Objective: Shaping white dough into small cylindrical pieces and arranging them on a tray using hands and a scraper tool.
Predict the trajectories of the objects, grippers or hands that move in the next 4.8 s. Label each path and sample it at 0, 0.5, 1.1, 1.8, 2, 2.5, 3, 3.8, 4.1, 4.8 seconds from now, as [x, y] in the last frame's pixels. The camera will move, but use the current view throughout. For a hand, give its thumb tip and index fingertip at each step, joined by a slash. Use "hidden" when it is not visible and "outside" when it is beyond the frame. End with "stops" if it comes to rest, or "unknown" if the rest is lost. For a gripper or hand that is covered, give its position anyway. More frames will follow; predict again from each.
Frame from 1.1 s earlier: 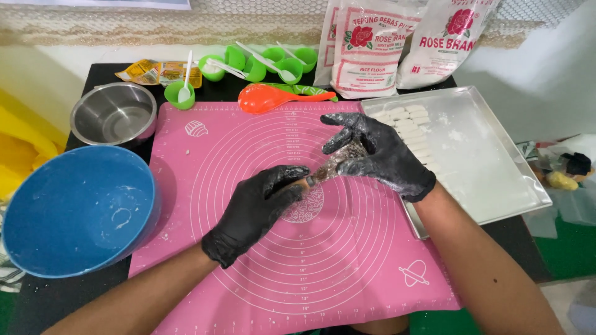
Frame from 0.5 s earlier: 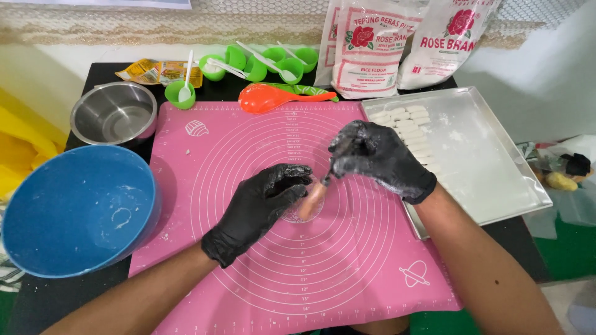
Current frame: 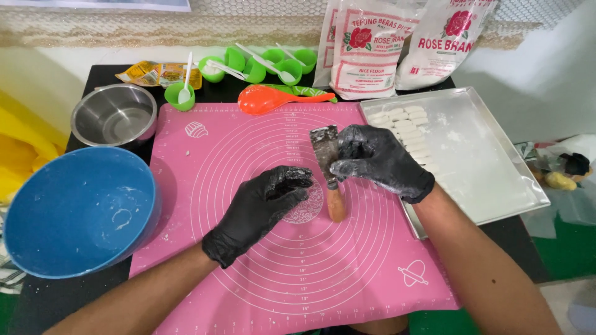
metal scraper with wooden handle: [331, 177] [304, 185] [317, 157] [472, 141] [486, 196] [480, 249] [474, 246] [469, 243] stops
left hand: [306, 193]/[304, 174] [298, 190]/[294, 180] [280, 170]/[282, 158] [303, 189]/[300, 169] [308, 190]/[308, 174] [394, 211]/[403, 179] [411, 216]/[426, 183] [404, 217]/[414, 185] [409, 221]/[418, 176] [405, 220]/[413, 175]
right hand: [326, 172]/[327, 158] [311, 205]/[310, 190] [320, 175]/[319, 156] [481, 152]/[484, 142] [497, 210]/[492, 198] [489, 275]/[496, 249] [481, 268]/[488, 247] [489, 277]/[492, 270] [474, 273]/[477, 263] [472, 265]/[480, 248]

